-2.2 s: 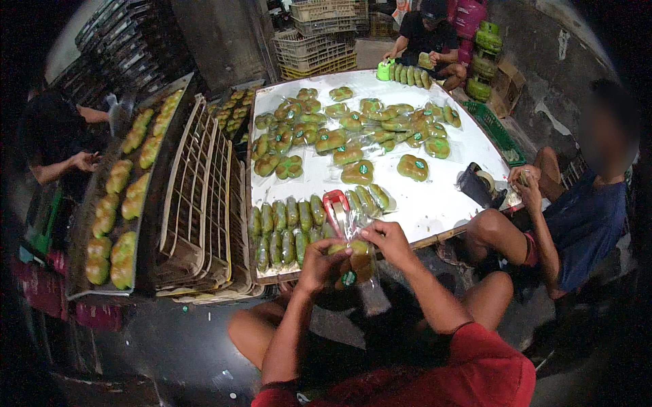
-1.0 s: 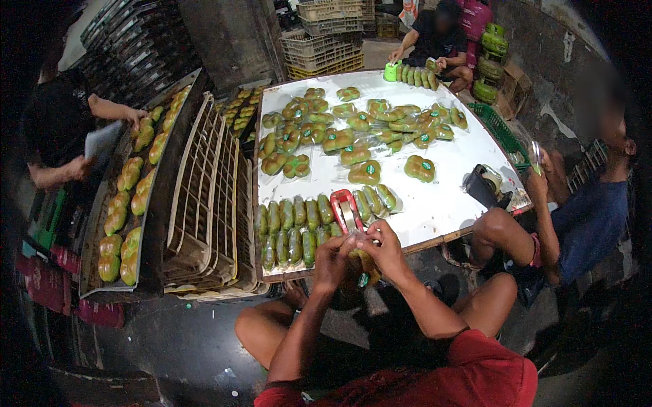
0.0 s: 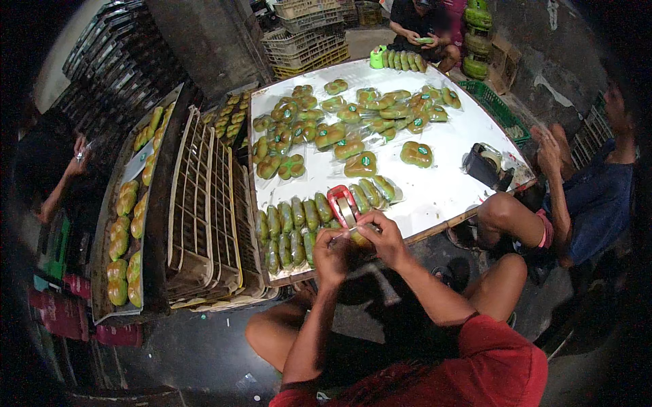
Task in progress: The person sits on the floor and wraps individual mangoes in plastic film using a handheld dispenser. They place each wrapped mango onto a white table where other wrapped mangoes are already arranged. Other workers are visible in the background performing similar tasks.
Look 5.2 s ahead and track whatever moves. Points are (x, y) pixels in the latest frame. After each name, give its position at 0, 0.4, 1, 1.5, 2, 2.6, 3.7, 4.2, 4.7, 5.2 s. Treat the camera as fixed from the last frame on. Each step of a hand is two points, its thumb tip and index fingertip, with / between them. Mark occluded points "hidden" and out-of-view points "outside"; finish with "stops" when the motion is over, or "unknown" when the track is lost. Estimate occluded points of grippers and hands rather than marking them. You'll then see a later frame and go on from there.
green-brown bun in clear plastic: (356, 244) (345, 244) (333, 240) (342, 244) (365, 223) (385, 196) (394, 188) stops
green-brown bun in clear plastic: (349, 148) (349, 148) (349, 148) (349, 148) (349, 148) (349, 148) (369, 247) (357, 255) (364, 256) (364, 256)
left hand: (343, 235)/(342, 237) (320, 240)/(313, 235) (308, 236)/(300, 229) (331, 234)/(320, 225) (372, 247)/(366, 224) (348, 241)/(340, 228) (342, 230)/(349, 233) (330, 224)/(341, 227) (340, 224)/(346, 221) (339, 224)/(348, 224)
right hand: (359, 230)/(359, 231) (361, 215)/(364, 218) (362, 248)/(359, 246) (349, 253)/(348, 232) (379, 215)/(370, 209) (372, 171)/(382, 160) (361, 211)/(365, 216) (358, 239)/(357, 233) (364, 231)/(360, 231) (362, 233)/(361, 233)

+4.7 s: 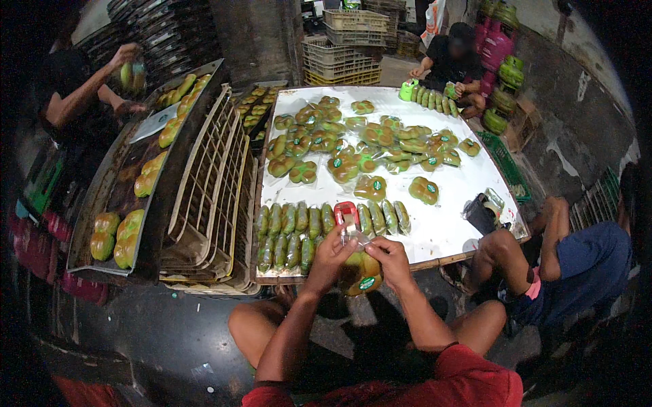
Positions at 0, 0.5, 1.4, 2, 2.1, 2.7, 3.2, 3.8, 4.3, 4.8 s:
green-brown bun in clear plastic: (359, 273) (359, 273) (363, 271) (358, 257) (358, 254) (332, 241) (331, 244) (352, 253) (369, 235) (395, 216)
left hand: (348, 237)/(354, 235) (347, 237)/(354, 239) (355, 251)/(348, 239) (352, 244)/(349, 241) (347, 241)/(345, 241) (312, 236)/(298, 228) (315, 239)/(302, 229) (349, 247)/(336, 226) (367, 263)/(369, 236) (342, 250)/(338, 232)
right hand: (366, 249)/(363, 248) (364, 250)/(363, 250) (366, 248)/(363, 244) (366, 241)/(371, 240) (362, 237)/(367, 239) (355, 242)/(361, 249) (360, 259)/(363, 261) (356, 265)/(355, 244) (390, 228)/(384, 217) (388, 197)/(404, 191)

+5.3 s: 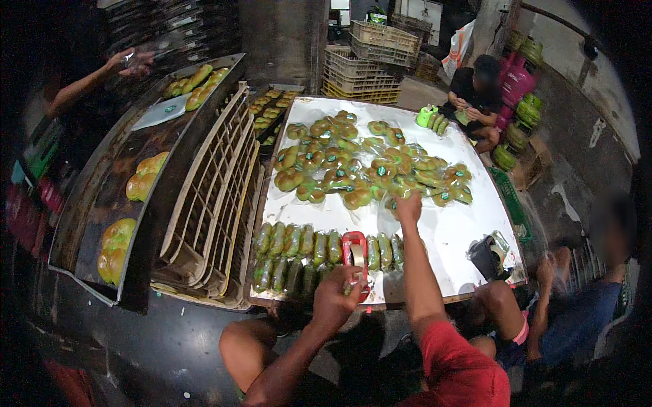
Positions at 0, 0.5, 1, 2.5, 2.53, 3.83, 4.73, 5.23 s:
green-brown bun in clear plastic: (404, 197) (385, 315) (389, 324) (379, 324) (378, 325) (366, 294) (384, 310) (411, 295)
left hand: (370, 284)/(366, 269) (375, 286)/(375, 282) (376, 283)/(376, 294) (380, 291)/(373, 280) (380, 291)/(373, 280) (337, 271)/(333, 267) (368, 283)/(363, 266) (385, 304)/(398, 282)
right hand: (405, 199)/(419, 196) (395, 275)/(393, 272) (408, 274)/(397, 285) (383, 289)/(384, 281) (383, 290)/(384, 282) (366, 283)/(368, 292) (373, 308)/(375, 290) (418, 280)/(403, 271)

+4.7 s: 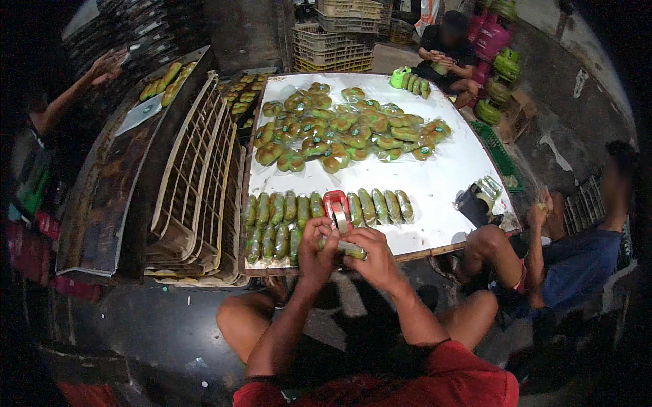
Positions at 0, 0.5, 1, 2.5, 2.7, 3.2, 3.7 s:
green-brown bun in clear plastic: (344, 248) (373, 234) (429, 181) hidden (399, 175) hidden hidden
green-brown bun in clear plastic: hidden hidden hidden hidden hidden (365, 147) (374, 263)
pile of bagged green buns: (321, 137) (321, 137) (321, 137) (403, 134) (418, 136) (434, 141) (434, 141)
left hand: (338, 236)/(331, 220) (362, 255)/(369, 231) (347, 231)/(346, 215) (330, 234)/(339, 234) (332, 232)/(342, 235) (346, 222)/(339, 203) (372, 248)/(378, 236)
right hand: (349, 260)/(347, 242) (390, 228)/(374, 222) (428, 184)/(436, 172) (354, 140)/(353, 127) (366, 150)/(366, 133) (376, 138)/(377, 135) (369, 230)/(370, 224)

